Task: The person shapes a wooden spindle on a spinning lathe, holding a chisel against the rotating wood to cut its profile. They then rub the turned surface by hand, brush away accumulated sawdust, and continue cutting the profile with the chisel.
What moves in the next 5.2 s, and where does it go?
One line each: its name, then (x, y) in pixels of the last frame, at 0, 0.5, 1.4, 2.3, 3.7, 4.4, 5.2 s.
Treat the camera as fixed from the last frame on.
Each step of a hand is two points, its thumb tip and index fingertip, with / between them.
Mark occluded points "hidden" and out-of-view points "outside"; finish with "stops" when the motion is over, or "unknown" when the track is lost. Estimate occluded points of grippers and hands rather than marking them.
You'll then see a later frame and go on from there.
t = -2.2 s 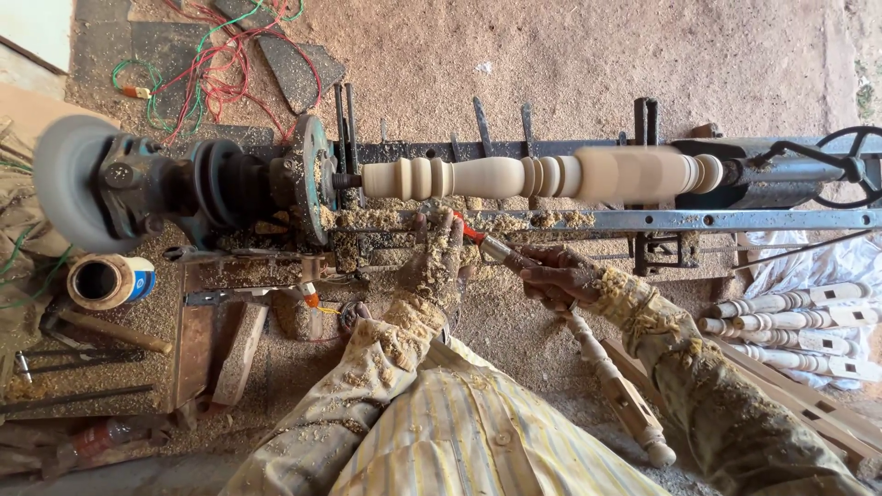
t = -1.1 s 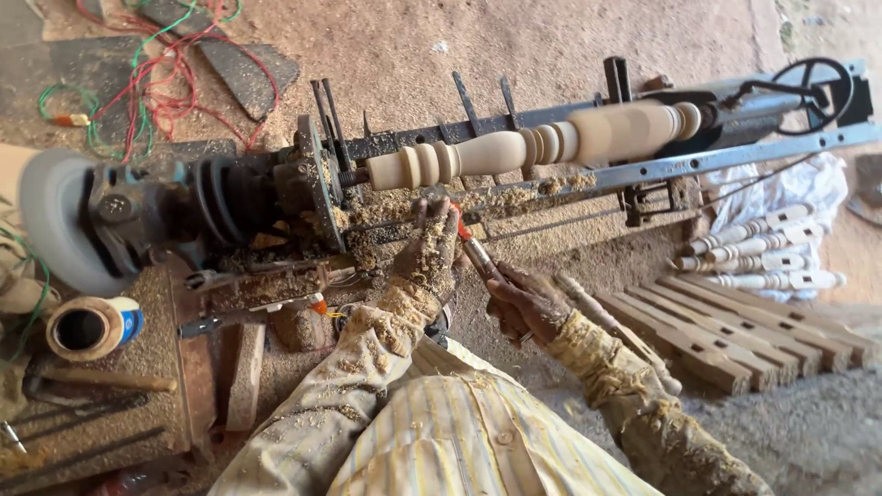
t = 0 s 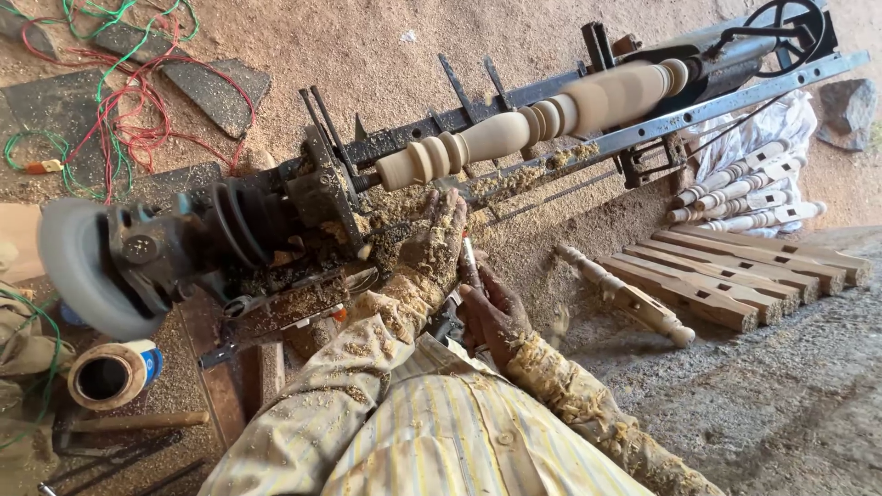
chisel with red blade and dark handle: (467, 258) (446, 261) (442, 275) (467, 261) (485, 249) (495, 244) (520, 228)
thin flat steel tool: (466, 106) (466, 106) (482, 160) (488, 166) stops
left hand: (451, 245)/(455, 201) (456, 242)/(453, 196) (460, 260)/(450, 212) (443, 251)/(447, 214) (448, 239)/(450, 209) (457, 243)/(451, 213) (510, 247)/(472, 200)
right hand: (467, 288)/(467, 260) (437, 290)/(447, 257) (505, 220)/(516, 210) (484, 292)/(475, 259) (508, 278)/(496, 247) (526, 269)/(510, 240) (551, 246)/(527, 225)

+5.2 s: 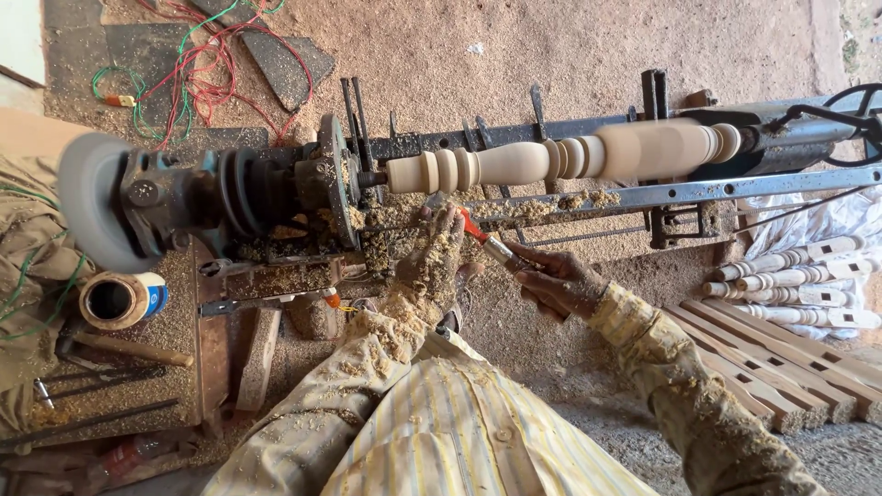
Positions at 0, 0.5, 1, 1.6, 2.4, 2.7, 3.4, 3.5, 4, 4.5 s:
chisel with red blade and dark handle: (498, 249) (500, 247) (488, 250) (473, 268) (456, 268) (452, 268) (426, 278) (421, 280) (399, 272) (400, 263)
left hand: (484, 267)/(458, 210) (482, 264)/(457, 215) (464, 261)/(448, 212) (456, 266)/(458, 215) (436, 257)/(450, 212) (439, 246)/(454, 214) (451, 251)/(448, 204) (447, 247)/(450, 206) (392, 245)/(405, 214) (392, 240)/(408, 207)
right hand: (521, 275)/(508, 248) (524, 272)/(509, 241) (508, 282)/(497, 247) (478, 305)/(481, 271) (453, 303)/(465, 270) (444, 304)/(458, 269) (399, 304)/(418, 271) (392, 299)/(405, 276) (391, 309)/(409, 272) (380, 298)/(396, 258)

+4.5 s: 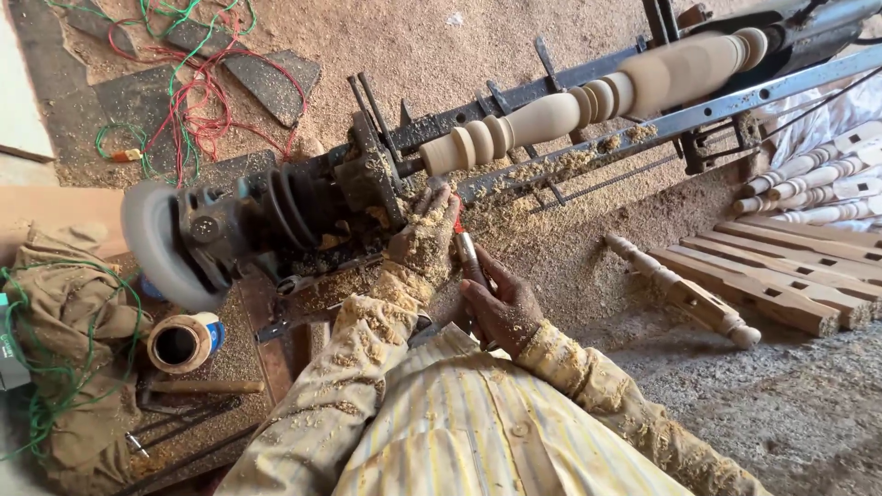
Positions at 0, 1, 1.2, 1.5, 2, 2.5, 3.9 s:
left hand: (445, 232)/(454, 196) (448, 222)/(457, 195) (448, 223)/(460, 194) (445, 229)/(459, 197) (454, 234)/(465, 196) (454, 234)/(463, 197) (427, 259)/(425, 225)
right hand: (465, 284)/(467, 244) (468, 290)/(474, 245) (469, 290)/(472, 246) (472, 290)/(477, 247) stops

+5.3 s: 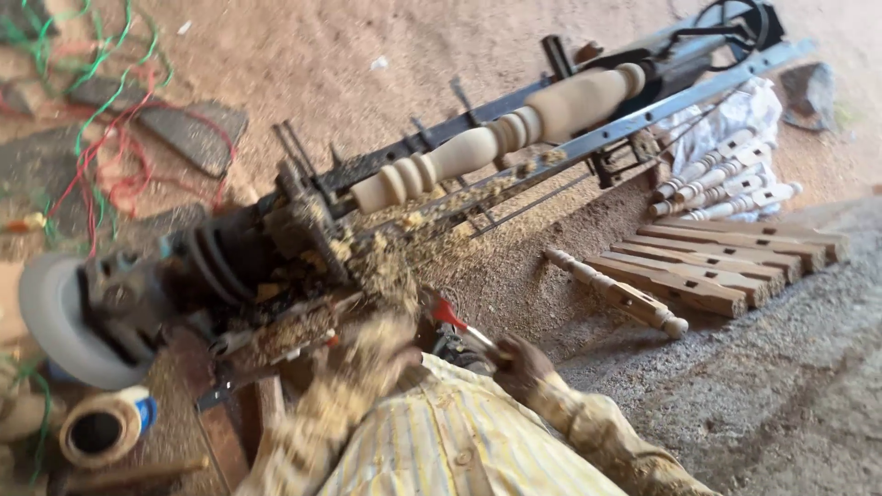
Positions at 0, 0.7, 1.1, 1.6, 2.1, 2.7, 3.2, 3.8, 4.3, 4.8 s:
chisel with red blade and dark handle: (478, 340) (417, 199) stops
narrow chisel with light wooden handle: (502, 160) (502, 160) (515, 162) (544, 273) (469, 253) (450, 260) (428, 266) (420, 272) (412, 276) (402, 274)
left hand: (407, 307)/(402, 266) (404, 411)/(385, 385) (417, 387)/(393, 375) (488, 298)/(459, 272) (463, 274)/(443, 230) (445, 258)/(441, 243) (426, 262)/(424, 248) (419, 265)/(422, 251) (417, 264)/(422, 255) (411, 260)/(413, 243)
right hand: (488, 362)/(489, 349) (459, 214)/(473, 208) (511, 194)/(508, 163) (565, 305)/(560, 296) (500, 277)/(481, 257) (472, 295)/(459, 264) (444, 308)/(436, 274) (427, 314)/(429, 277) (415, 317)/(422, 278) (394, 324)/(412, 280)

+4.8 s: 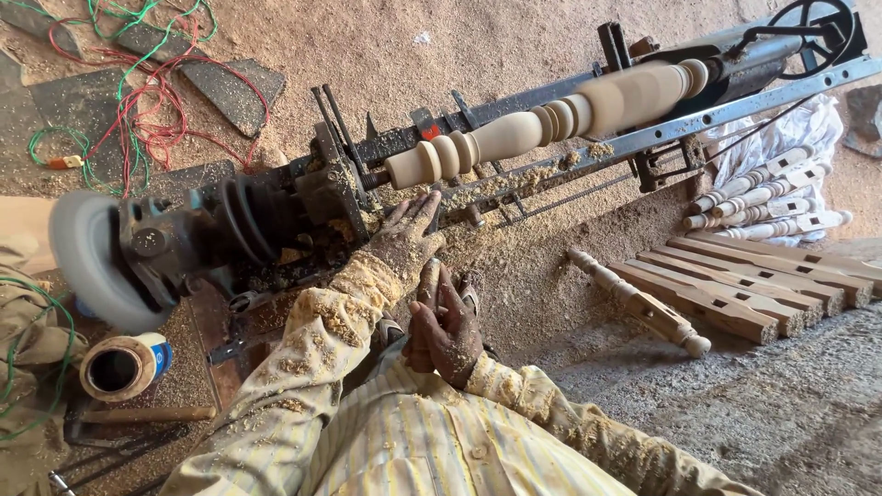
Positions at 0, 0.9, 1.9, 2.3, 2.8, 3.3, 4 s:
narrow chisel with light wooden handle: (431, 259) (446, 262) (467, 252) (481, 252) (492, 244) (506, 239) (536, 215)
left hand: (439, 246)/(443, 229) (464, 251)/(453, 204) (464, 237)/(455, 202) (478, 235)/(463, 202) (475, 233)/(467, 204) (478, 226)/(471, 197) (515, 216)/(486, 182)
right hand: (417, 308)/(440, 267) (444, 292)/(451, 256) (482, 282)/(473, 255) (502, 278)/(490, 254) (522, 267)/(508, 243) (540, 253)/(520, 233) (566, 231)/(545, 215)

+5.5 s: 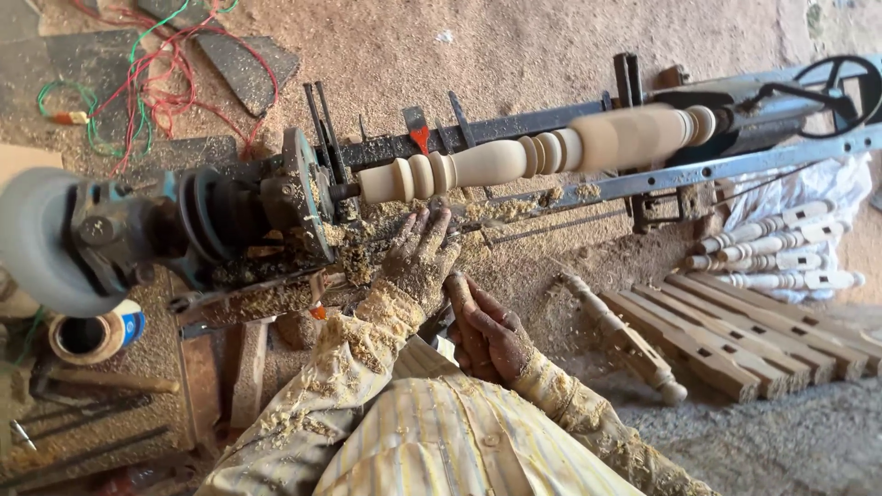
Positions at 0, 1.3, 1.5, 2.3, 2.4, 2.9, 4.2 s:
narrow chisel with light wooden handle: (453, 274) (398, 282) (390, 279) (433, 306) (435, 304) (441, 288) (496, 262)
left hand: (448, 262)/(459, 238) (413, 257)/(426, 234) (406, 254)/(416, 237) (425, 278)/(449, 252) (434, 281)/(448, 244) (436, 255)/(446, 224) (471, 240)/(468, 210)
right hand: (470, 307)/(460, 277) (382, 319)/(400, 283) (367, 314)/(388, 278) (415, 369)/(450, 328) (417, 364)/(450, 326) (432, 343)/(454, 304) (528, 308)/(522, 274)

